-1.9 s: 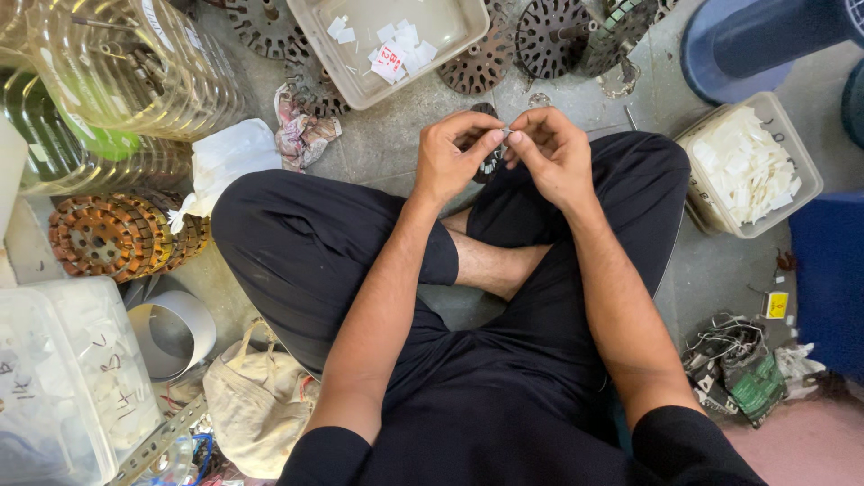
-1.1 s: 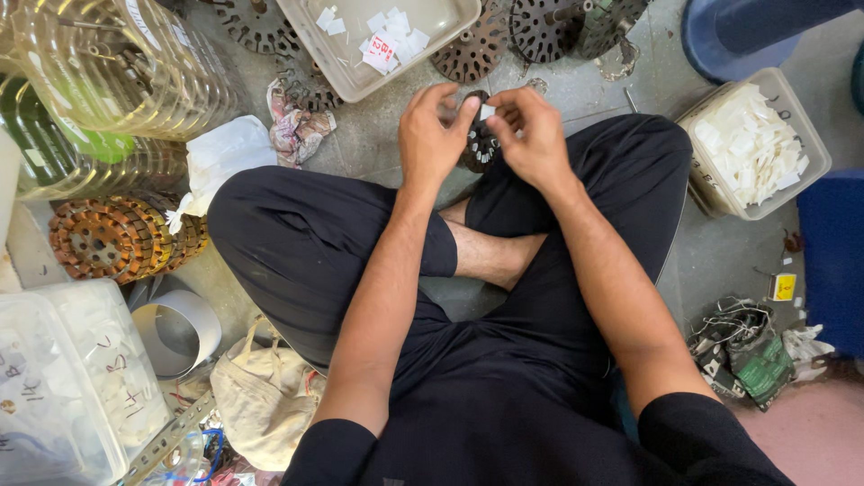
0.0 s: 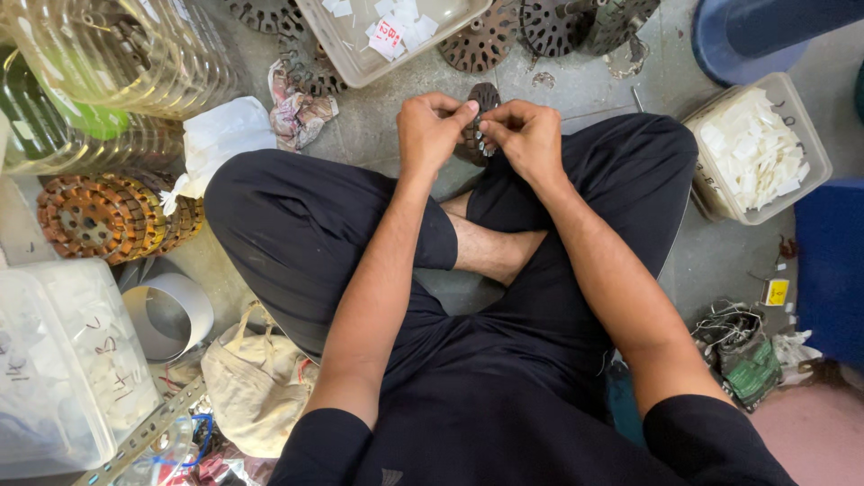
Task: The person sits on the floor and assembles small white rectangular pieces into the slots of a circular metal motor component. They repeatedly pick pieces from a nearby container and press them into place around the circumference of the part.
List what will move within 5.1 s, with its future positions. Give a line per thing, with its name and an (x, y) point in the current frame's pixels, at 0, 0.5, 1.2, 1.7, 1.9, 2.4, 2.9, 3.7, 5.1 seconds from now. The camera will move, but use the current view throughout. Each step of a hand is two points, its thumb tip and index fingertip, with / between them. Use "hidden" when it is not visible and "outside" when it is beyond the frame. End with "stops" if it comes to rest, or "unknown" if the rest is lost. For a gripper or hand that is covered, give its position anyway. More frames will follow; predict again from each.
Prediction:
small white insulation piece: hidden hidden hidden hidden (591, 87) (498, 106) (503, 117) (507, 114) hidden
left hand: (472, 103)/(465, 112) (459, 130)/(465, 105) (476, 99)/(462, 93) (474, 92)/(466, 74) (511, 126)/(508, 99) (501, 114)/(491, 117) (502, 126)/(494, 118) (499, 121)/(500, 114) (468, 106)/(467, 113)
right hand: (484, 122)/(486, 119) (502, 112)/(507, 108) (741, 128)/(750, 119) (749, 91)/(754, 94) (607, 94)/(614, 88) (545, 93)/(533, 95) (512, 116)/(517, 109) (515, 113)/(520, 112) (479, 118)/(479, 108)

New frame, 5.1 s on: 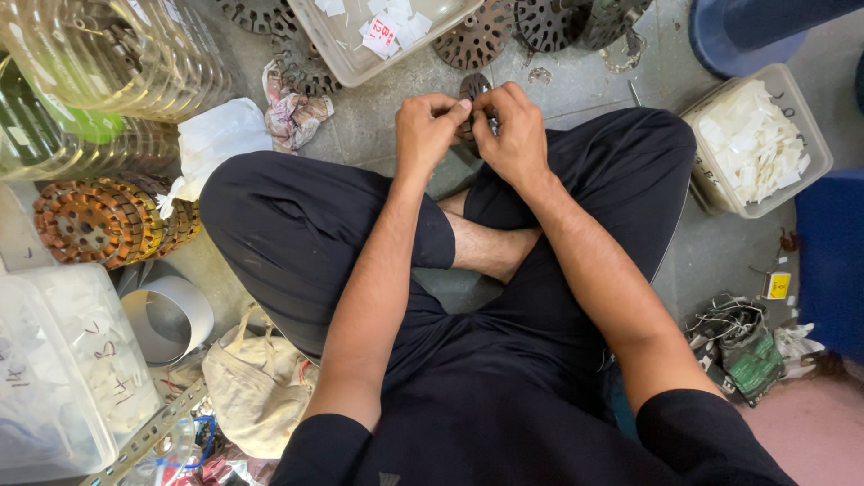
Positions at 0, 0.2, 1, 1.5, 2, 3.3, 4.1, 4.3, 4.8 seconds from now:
small white insulation piece: hidden hidden (520, 118) (504, 100) (492, 99) (490, 108) hidden hidden hidden
left hand: (466, 101)/(466, 109) (467, 103)/(464, 102) (467, 106)/(473, 82) (496, 108)/(493, 99) (485, 95)/(487, 84) (476, 94)/(461, 93) (472, 98)/(469, 102) (460, 100)/(465, 97) (457, 119)/(466, 103)
right hand: (478, 113)/(478, 103) (484, 124)/(488, 100) (537, 68)/(502, 64) (515, 99)/(514, 79) (495, 111)/(502, 100) (495, 115)/(498, 104) (484, 119)/(485, 115) (481, 119)/(484, 115) (752, 130)/(783, 108)

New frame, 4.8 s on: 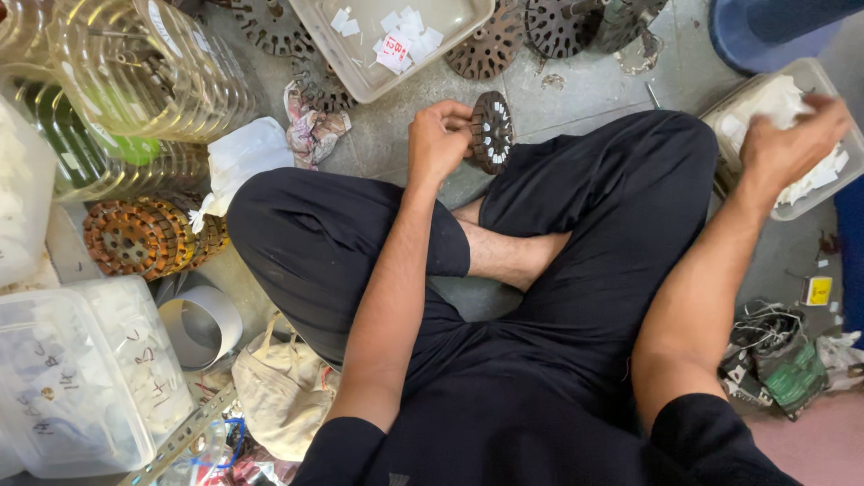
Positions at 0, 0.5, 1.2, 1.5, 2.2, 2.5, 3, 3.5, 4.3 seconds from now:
small white insulation piece: hidden hidden hidden (557, 99) (497, 123) (491, 126) (508, 114) (503, 124) hidden
left hand: (465, 131)/(474, 115) (457, 109)/(461, 96) (469, 102)/(466, 90) (516, 124)/(511, 99) (492, 113)/(494, 92) (488, 113)/(491, 102) (502, 116)/(496, 110) (496, 125)/(493, 122) (481, 109)/(476, 115)
right hand: (775, 130)/(807, 106) (765, 123)/(794, 106) (809, 120)/(830, 92) (569, 106)/(577, 97) (503, 126)/(506, 116) (501, 129)/(502, 118) (515, 111)/(518, 105) (509, 124)/(515, 122) (495, 119)/(496, 111)

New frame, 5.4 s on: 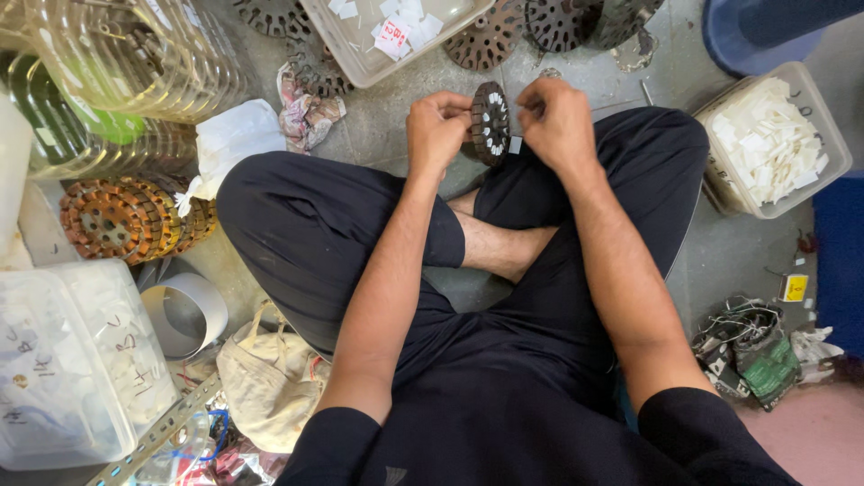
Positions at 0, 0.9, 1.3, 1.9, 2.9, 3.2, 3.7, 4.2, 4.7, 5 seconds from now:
small white insulation piece: (514, 144) (504, 100) (501, 100) (502, 100) (497, 110) (496, 101) hidden hidden hidden hidden
left hand: (472, 113)/(473, 104) (492, 107)/(492, 88) (496, 102)/(497, 89) (495, 99)/(493, 92) (495, 116)/(489, 115) (478, 92)/(464, 89) (480, 102)/(477, 104) (474, 103)/(473, 100) (472, 107)/(470, 98) (471, 123)/(471, 104)
right hand: (518, 114)/(519, 101) (505, 109)/(514, 92) (511, 99)/(514, 90) (509, 101)/(512, 99) (503, 115)/(503, 105) (504, 109)/(510, 94) (497, 108)/(497, 101) (494, 111)/(494, 104) (494, 116)/(498, 108) (491, 119)/(494, 115)

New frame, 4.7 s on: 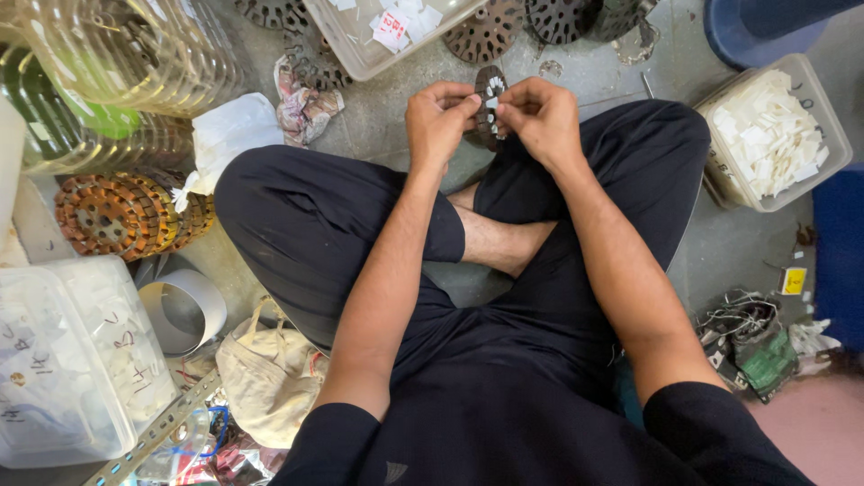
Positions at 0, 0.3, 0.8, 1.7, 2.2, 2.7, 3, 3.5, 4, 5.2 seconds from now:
dark slotted stator with white inserts: (490, 108) (491, 111) (492, 111) (494, 115) (497, 115) (494, 110) (526, 87) (547, 54) (748, 16) (716, 39)
greenish slotted stator with shaft: (622, 12) (622, 12) (622, 12) (622, 12) (622, 12) (622, 12) (622, 12) (622, 12) (622, 12) outside
left hand: (475, 99)/(474, 90) (474, 115)/(474, 96) (472, 118)/(473, 99) (476, 123)/(475, 102) (488, 116)/(489, 94) (468, 101)/(474, 86) (481, 103)/(479, 91) (519, 96)/(517, 78) (507, 95)/(507, 81) (498, 117)/(499, 100)
right hand: (498, 108)/(502, 100) (495, 111)/(498, 107) (496, 112)/(499, 108) (495, 112)/(503, 107) (509, 110)/(513, 100) (479, 147)/(498, 87) (541, 94)/(550, 69) (562, 57)/(582, 21) (767, 26)/(788, 12) outside

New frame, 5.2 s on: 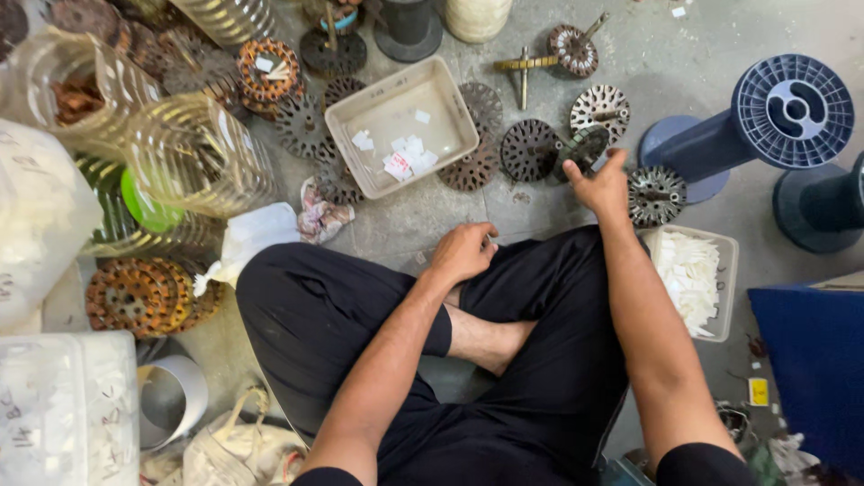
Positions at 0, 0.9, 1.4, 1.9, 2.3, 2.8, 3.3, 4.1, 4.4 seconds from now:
greenish slotted stator with shaft: (583, 154) (591, 168) (487, 241) (493, 224) (487, 229) stops
left hand: (494, 248)/(495, 236) (497, 227)/(493, 217) (478, 206)/(475, 210) (483, 216)/(482, 205) (483, 220)/(476, 210) (471, 214)/(471, 207) (468, 215)/(470, 209) (471, 216)/(471, 210) (498, 233)/(494, 206)
right hand: (567, 165)/(614, 148) (602, 173)/(604, 184) (500, 242)/(506, 239) (508, 225)/(505, 224) (583, 209)/(582, 204) (671, 265)/(702, 255) (691, 273)/(708, 261) (699, 266)/(702, 261) (609, 222)/(617, 205)

